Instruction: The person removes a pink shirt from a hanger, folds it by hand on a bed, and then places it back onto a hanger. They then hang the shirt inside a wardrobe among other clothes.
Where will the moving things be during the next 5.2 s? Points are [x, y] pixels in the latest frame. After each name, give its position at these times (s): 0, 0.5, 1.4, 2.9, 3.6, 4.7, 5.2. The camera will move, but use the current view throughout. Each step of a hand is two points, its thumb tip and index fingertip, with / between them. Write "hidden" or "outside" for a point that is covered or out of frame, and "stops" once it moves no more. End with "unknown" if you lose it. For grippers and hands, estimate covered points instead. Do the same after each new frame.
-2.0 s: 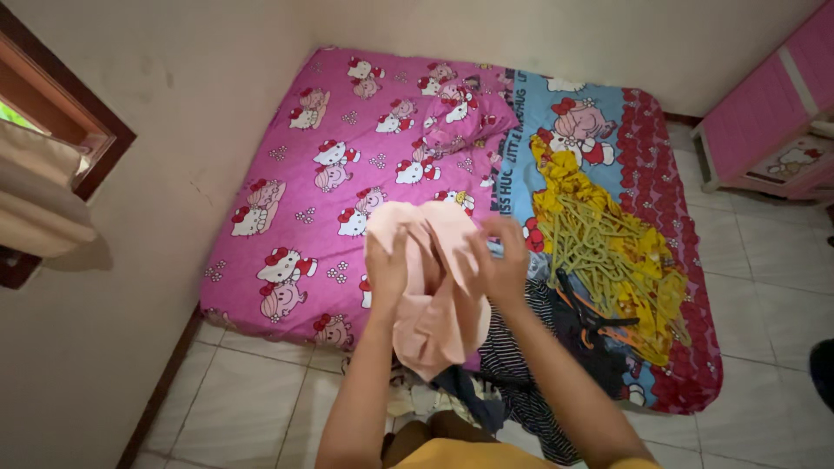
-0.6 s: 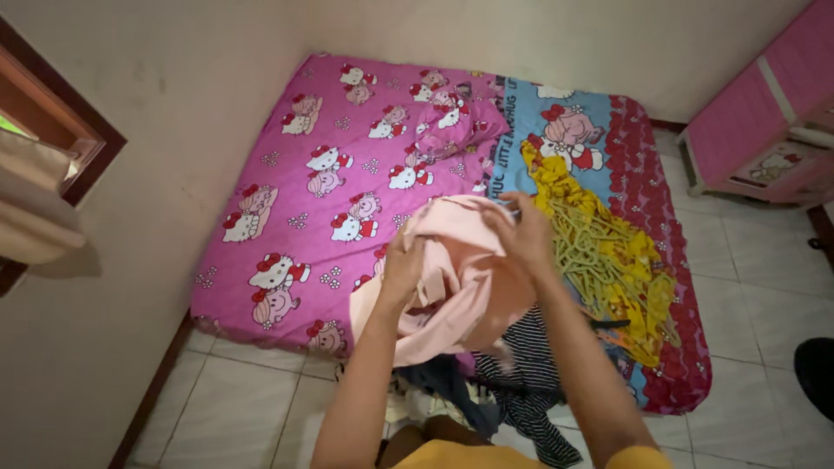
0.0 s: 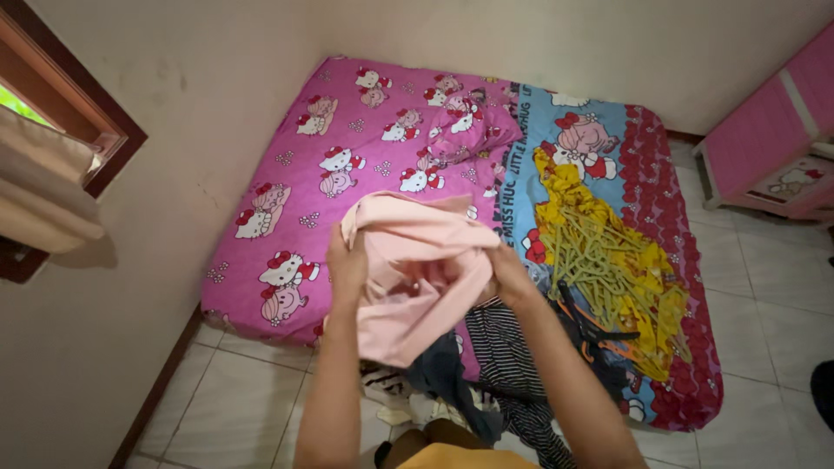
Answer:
pink shirt: [417, 271] [460, 295] [437, 288] [443, 285] [429, 278] [418, 285] [419, 293]
left hand: [360, 231]/[355, 222] [425, 262]/[424, 237] [396, 245]/[422, 239] [429, 246]/[434, 231] [424, 256]/[422, 235] [411, 253]/[413, 243] [419, 260]/[428, 252]
right hand: [478, 243]/[464, 242] [448, 233]/[441, 219] [473, 235]/[488, 199] [454, 254]/[452, 242] [452, 288]/[445, 273] [463, 223]/[456, 221] [461, 237]/[457, 235]

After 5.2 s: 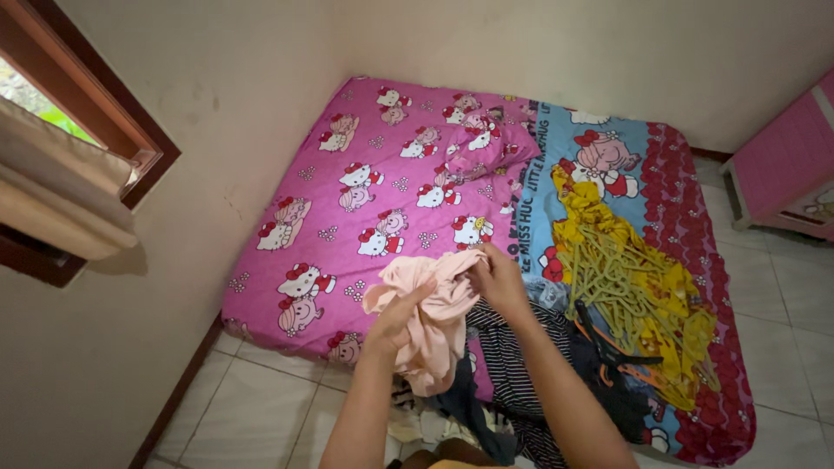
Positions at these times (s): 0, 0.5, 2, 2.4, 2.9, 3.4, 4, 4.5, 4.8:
pink shirt: [430, 313] [435, 321] [438, 328] [413, 320] [410, 320] [405, 326] [393, 324] [405, 326] [409, 323]
left hand: [430, 280]/[440, 273] [438, 288]/[430, 278] [438, 289]/[432, 277] [437, 293]/[437, 268] [422, 293]/[425, 281] [417, 278]/[421, 270] [433, 286]/[432, 273] stops
right hand: [472, 259]/[468, 257] [468, 269]/[470, 253] [463, 270]/[456, 261] [452, 292]/[452, 271] [457, 286]/[457, 283] [446, 299]/[443, 292] [444, 307]/[439, 295] [433, 317]/[425, 280] [432, 312]/[424, 285]

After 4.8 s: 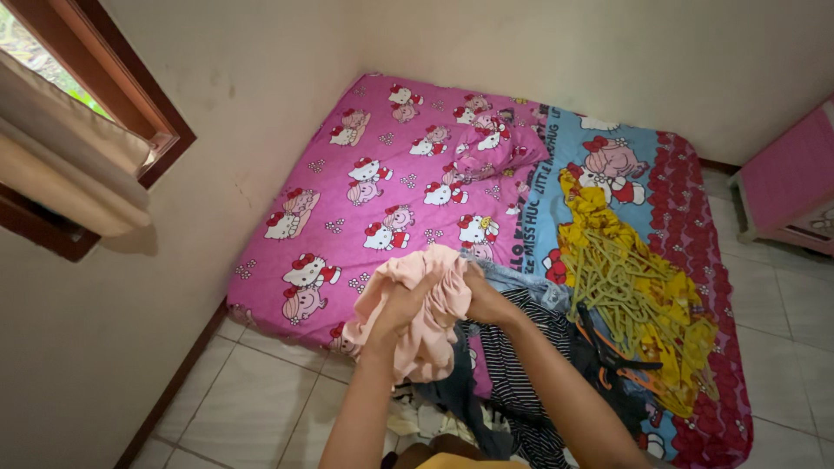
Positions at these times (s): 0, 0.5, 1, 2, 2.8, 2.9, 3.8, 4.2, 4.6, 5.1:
pink shirt: [414, 310] [422, 297] [427, 296] [455, 304] [455, 317] [454, 317] [457, 319] [461, 302] [468, 296] [463, 301]
left hand: [435, 272]/[435, 259] [403, 267]/[398, 258] [420, 282]/[402, 286] [446, 265]/[439, 253] [459, 265]/[455, 256] [457, 266]/[452, 257] [452, 262]/[442, 250] [446, 261]/[439, 252] [459, 262]/[461, 260] [459, 255]/[464, 240]
right hand: [438, 300]/[431, 274] [520, 244]/[518, 227] [544, 220]/[539, 220] [497, 260]/[498, 256] [467, 270]/[475, 252] [464, 274]/[472, 247] [462, 290]/[455, 264] [496, 251]/[499, 253] [517, 233]/[491, 226] [473, 274]/[477, 260]

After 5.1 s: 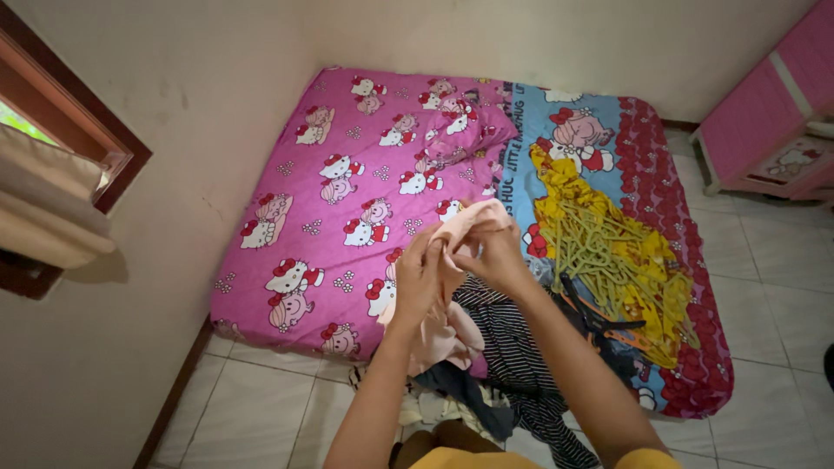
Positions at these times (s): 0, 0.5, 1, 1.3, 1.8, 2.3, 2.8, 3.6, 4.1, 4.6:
pink shirt: [446, 287] [439, 273] [433, 284] [430, 273] [428, 276] [460, 253] [499, 283] [573, 288] [594, 310] [562, 311]
left hand: [437, 241]/[440, 225] [423, 249]/[425, 253] [421, 250]/[420, 260] [444, 259]/[414, 233] [429, 232]/[427, 224] [445, 210]/[440, 190] [479, 257]/[480, 265] [534, 251]/[516, 220] [558, 284]/[557, 264] [558, 262]/[552, 246]
right hand: [453, 258]/[456, 244] [472, 227]/[468, 216] [457, 228]/[472, 229] [442, 214]/[459, 213] [522, 177]/[542, 172] [488, 246]/[481, 258] [545, 254]/[545, 227] [628, 228]/[604, 228] [649, 235]/[626, 234] [595, 292]/[607, 276]

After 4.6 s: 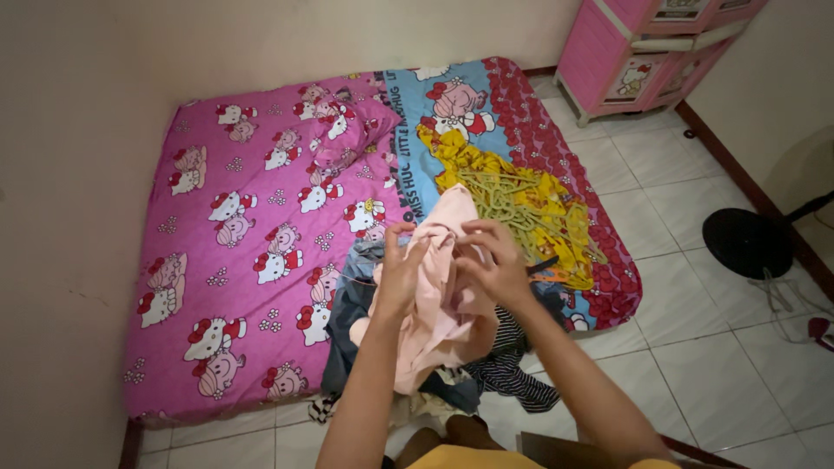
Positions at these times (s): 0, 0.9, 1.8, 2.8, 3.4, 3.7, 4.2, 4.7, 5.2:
pink shirt: [440, 289] [434, 310] [459, 306] [471, 273] [464, 265] [468, 267] [462, 258] [458, 261] [456, 266]
orange plastic hanger: [547, 275] [547, 275] [547, 275] [547, 275] [547, 275] [547, 275] [547, 275] [527, 270] [525, 272]
black plastic hanger: [537, 268] [537, 268] [537, 268] [537, 268] [537, 268] [537, 268] [537, 268] [537, 268] [517, 253]
left hand: [426, 244]/[417, 230] [431, 241]/[417, 241] [430, 270]/[421, 248] [430, 250]/[427, 233] [422, 249]/[431, 231] [436, 261]/[445, 244] [457, 268]/[465, 253] [464, 270]/[470, 257] [464, 274]/[471, 261]
right hand: [461, 262]/[465, 243] [438, 284]/[459, 278] [440, 267]/[441, 223] [525, 229]/[514, 214] [514, 247]/[504, 239] [509, 266]/[503, 254] [510, 285]/[510, 285] [508, 293]/[524, 283] [518, 274]/[528, 269]

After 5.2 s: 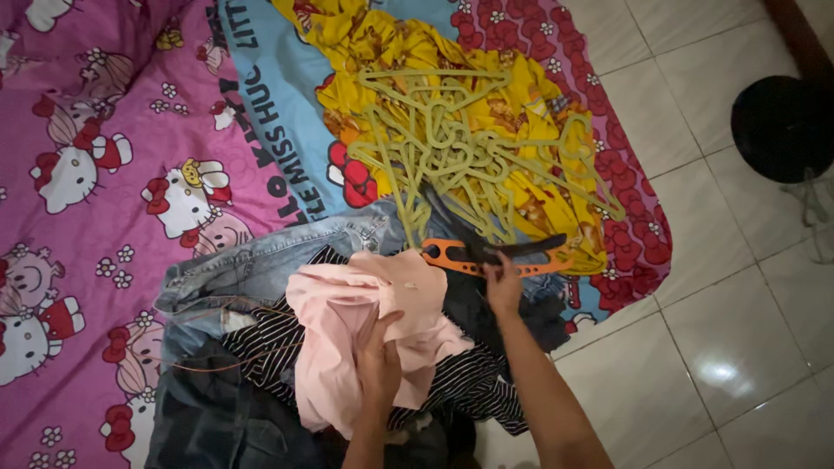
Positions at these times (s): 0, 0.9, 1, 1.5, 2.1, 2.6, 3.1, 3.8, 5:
pink shirt: [367, 328] [360, 345] [357, 355] outside hidden hidden hidden hidden hidden
orange plastic hanger: [495, 261] [510, 250] [517, 233] [396, 261] hidden hidden hidden hidden hidden
black plastic hanger: [482, 248] [479, 209] [479, 209] [479, 209] [479, 209] [479, 209] [479, 209] [479, 209] hidden
left hand: [387, 341]/[398, 313] [353, 348]/[354, 321] [340, 347]/[338, 318] [227, 434]/[186, 364] unknown
right hand: [484, 266]/[498, 253] [529, 280]/[525, 277] [534, 286]/[531, 278] [626, 367]/[579, 324] unknown

